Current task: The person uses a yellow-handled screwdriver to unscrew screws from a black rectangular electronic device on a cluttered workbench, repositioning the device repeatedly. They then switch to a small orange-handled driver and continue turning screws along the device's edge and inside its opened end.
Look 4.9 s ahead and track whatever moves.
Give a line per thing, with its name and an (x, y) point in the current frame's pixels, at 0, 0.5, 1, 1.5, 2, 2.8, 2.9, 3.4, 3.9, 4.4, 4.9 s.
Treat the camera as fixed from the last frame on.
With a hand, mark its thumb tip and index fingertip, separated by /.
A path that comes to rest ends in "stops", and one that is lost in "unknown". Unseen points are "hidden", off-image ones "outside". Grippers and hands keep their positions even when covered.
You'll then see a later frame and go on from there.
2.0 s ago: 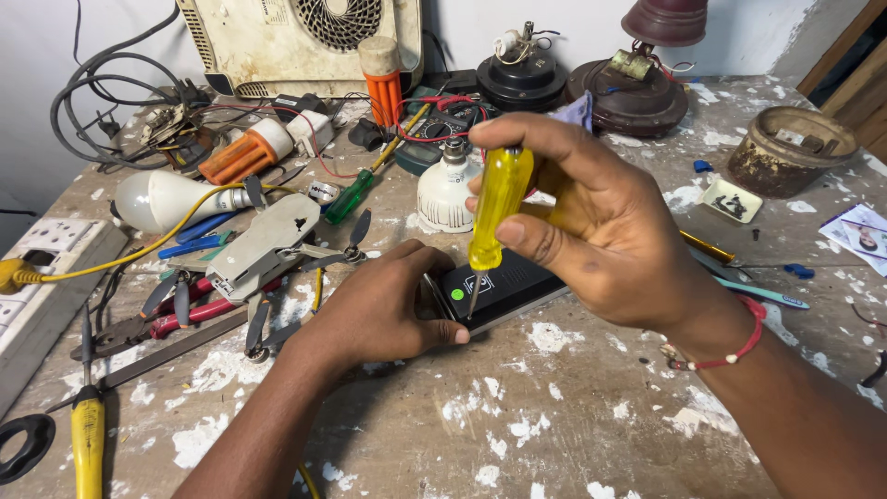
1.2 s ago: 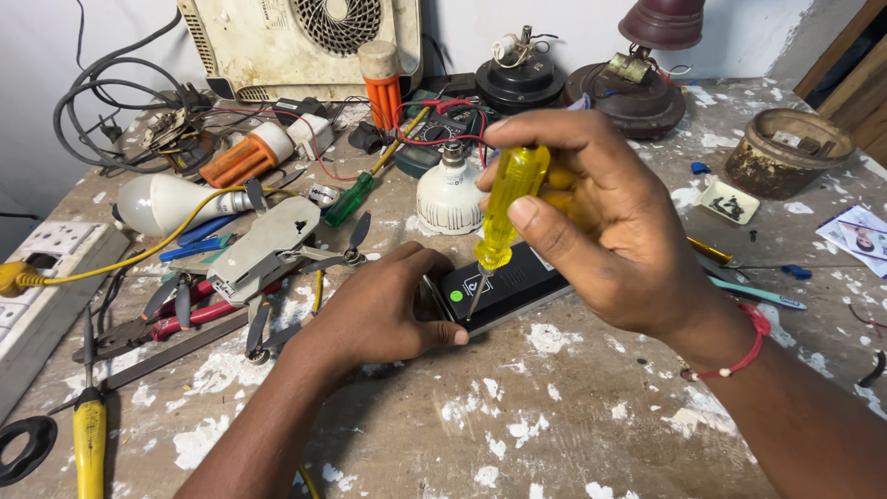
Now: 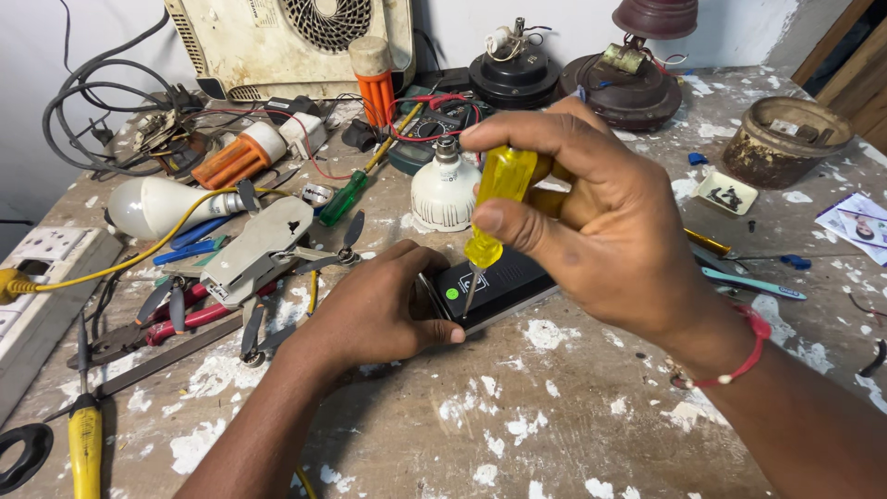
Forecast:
yellow-handled screwdriver: (492, 226) (502, 215) (505, 217) (511, 220) (514, 215) (486, 241) (476, 253) (492, 228) (515, 204) (509, 208) (513, 215)
right hand: (478, 221)/(463, 135) (509, 194)/(486, 124) (511, 191)/(491, 127) (499, 195)/(497, 139) (504, 190)/(503, 106) (478, 226)/(474, 135) (470, 238)/(461, 159) (483, 219)/(497, 129) (509, 193)/(548, 90) (501, 199)/(542, 101) (516, 206)/(525, 109)

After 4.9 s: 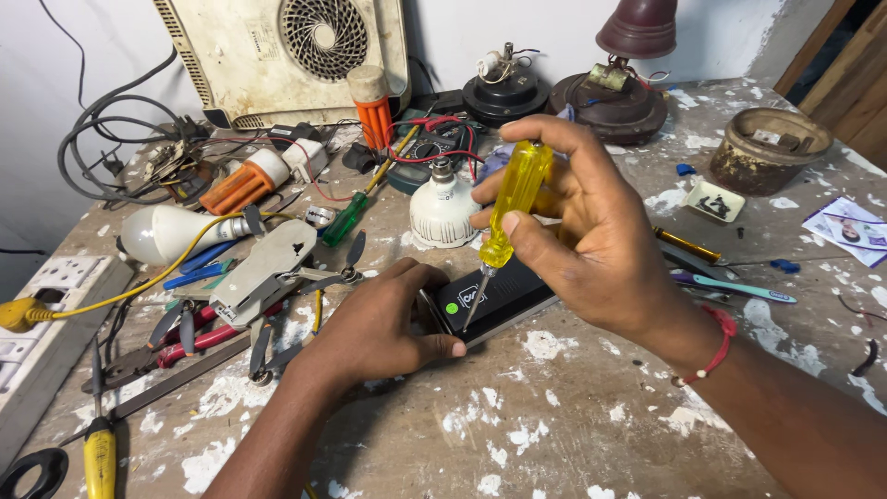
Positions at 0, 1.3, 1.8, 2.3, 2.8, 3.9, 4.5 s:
yellow-handled screwdriver: (504, 229) (488, 227) (480, 250) (489, 247) (575, 237) (620, 234) (615, 229)
black rectangular electronic device: (521, 287) (508, 293) (476, 310) (492, 302) (519, 273) (525, 253) (534, 261)
left hand: (458, 356)/(447, 279) (460, 359)/(445, 284) (467, 360)/(451, 283) (469, 372)/(446, 278) (472, 337)/(445, 253) (451, 310)/(432, 220) (464, 323)/(444, 230)
right hand: (507, 221)/(511, 133) (472, 234)/(480, 127) (472, 263)/(447, 175) (470, 263)/(475, 171) (568, 232)/(576, 200) (616, 241)/(633, 206) (618, 235)/(651, 162)

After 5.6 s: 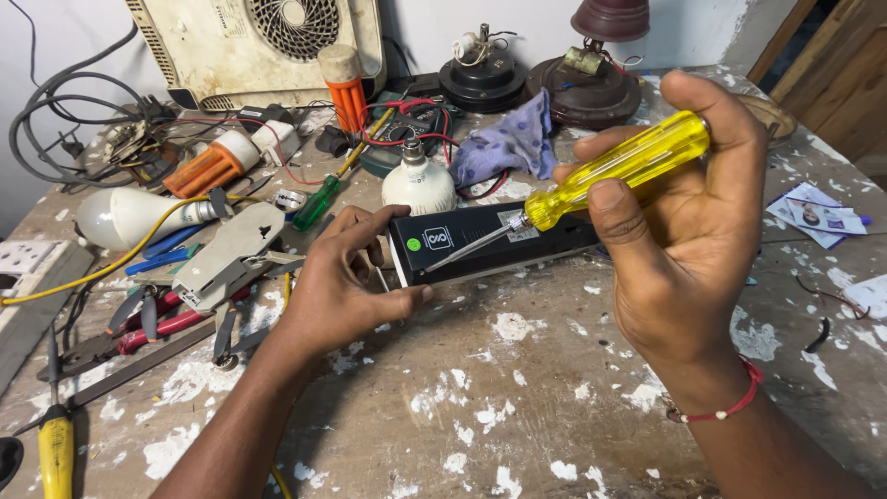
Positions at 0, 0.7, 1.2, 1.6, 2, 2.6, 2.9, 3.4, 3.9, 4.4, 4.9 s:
yellow-handled screwdriver: (579, 194) (578, 202) (579, 213) (581, 220) (580, 226) (569, 217) (579, 214) (574, 223) (573, 219) (576, 220) (591, 218)
left hand: (425, 302)/(404, 213) (428, 305)/(405, 214) (429, 307)/(407, 214) (428, 309)/(407, 216) (430, 309)/(408, 216) (431, 310)/(413, 223) (431, 310)/(414, 223) (429, 310)/(416, 224) (431, 311)/(418, 224) (430, 311)/(420, 224) (432, 308)/(414, 229)
right hand: (598, 176)/(668, 93) (586, 192)/(684, 119) (585, 198)/(693, 141) (582, 215)/(700, 159) (581, 229)/(706, 173) (573, 203)/(667, 129) (589, 214)/(648, 102) (591, 226)/(628, 107) (587, 211)/(617, 116) (595, 215)/(614, 128) (614, 195)/(658, 121)

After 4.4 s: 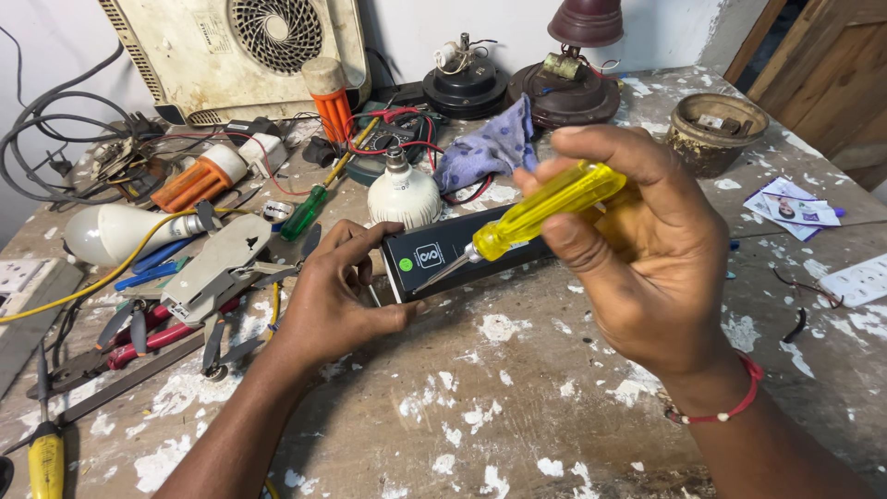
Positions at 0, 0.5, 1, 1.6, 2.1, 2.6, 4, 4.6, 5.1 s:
yellow-handled screwdriver: (527, 222) (543, 219) (564, 236) (528, 299) (507, 310) (498, 292) (567, 258) stops
black rectangular electronic device: (485, 247) (484, 245) (487, 259) (483, 261) (466, 246) (402, 238) (293, 210) (291, 209) (288, 202)
left hand: (413, 315)/(402, 230) (415, 311)/(396, 235) (421, 334)/(392, 258) (415, 333)/(392, 256) (401, 288)/(375, 228) (349, 250)/(311, 187) (307, 239)/(241, 166) (300, 236)/(241, 167) (295, 228)/(240, 166)
right hand: (553, 216)/(567, 134) (571, 197)/(608, 127) (574, 199)/(586, 178) (548, 304)/(539, 280) (525, 330)/(523, 291) (509, 309)/(502, 279) (281, 204)/(277, 186) (284, 204)/(300, 186) (293, 192)/(288, 183)

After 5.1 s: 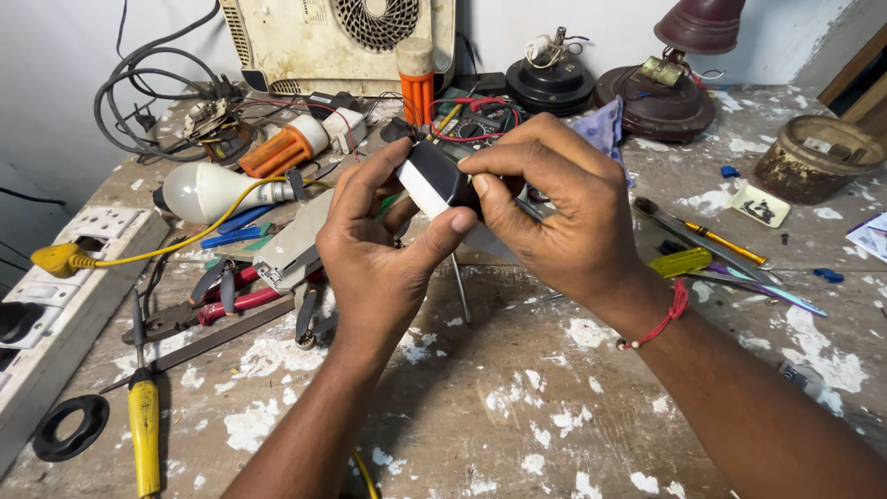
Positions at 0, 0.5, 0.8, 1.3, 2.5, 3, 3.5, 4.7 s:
black rectangular electronic device: (457, 187) (488, 207) (498, 214) (512, 219) (547, 254) (564, 272) (573, 270) (620, 275)
small screw: (462, 169) (492, 167) (509, 173) (564, 229) hidden hidden hidden hidden
left hand: (465, 215)/(410, 145) (470, 214)/(414, 142) (470, 216)/(414, 142) (438, 202)/(409, 137) (474, 290)/(442, 202) (490, 325)/(457, 259) (510, 320)/(480, 222) (593, 330)/(588, 258)
right hand: (479, 178)/(477, 168) (508, 164)/(509, 159) (528, 171)/(519, 169) (583, 246)/(577, 226) (675, 236)/(674, 226) (716, 228)/(716, 223) (789, 300)/(790, 292) (855, 337)/(837, 324)

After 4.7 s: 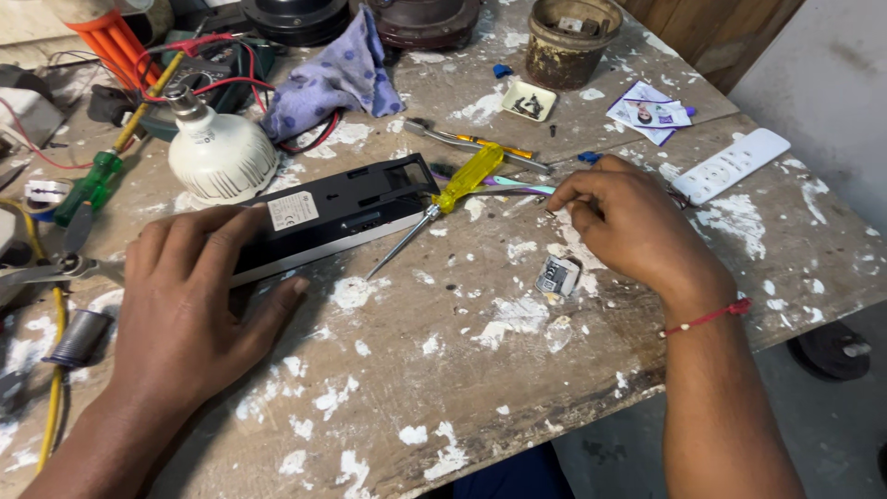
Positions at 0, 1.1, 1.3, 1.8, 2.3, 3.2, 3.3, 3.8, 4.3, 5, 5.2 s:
black rectangular electronic device: (312, 219) (291, 231) (281, 227) (223, 227) (189, 197) (207, 169) (214, 172) (267, 149) (210, 246) (226, 228) (225, 230)
left hand: (299, 290)/(259, 210) (255, 284)/(175, 206) (235, 289)/(138, 192) (195, 297)/(114, 185) (171, 276)/outside (130, 244)/(88, 164) (138, 245)/(101, 168) (115, 221)/(158, 200) (171, 283)/(221, 273) (204, 269)/(239, 260) (206, 266)/(240, 262)
right hand: (572, 213)/(558, 205) (486, 209)/(481, 186) (371, 234)/(367, 206) (253, 269)/(208, 190) (239, 254)/(188, 174) (258, 236)/(180, 150) (256, 240)/(180, 132) (310, 213)/(227, 149) (255, 294)/(144, 245) (467, 137)/(475, 129) (464, 132)/(470, 128)

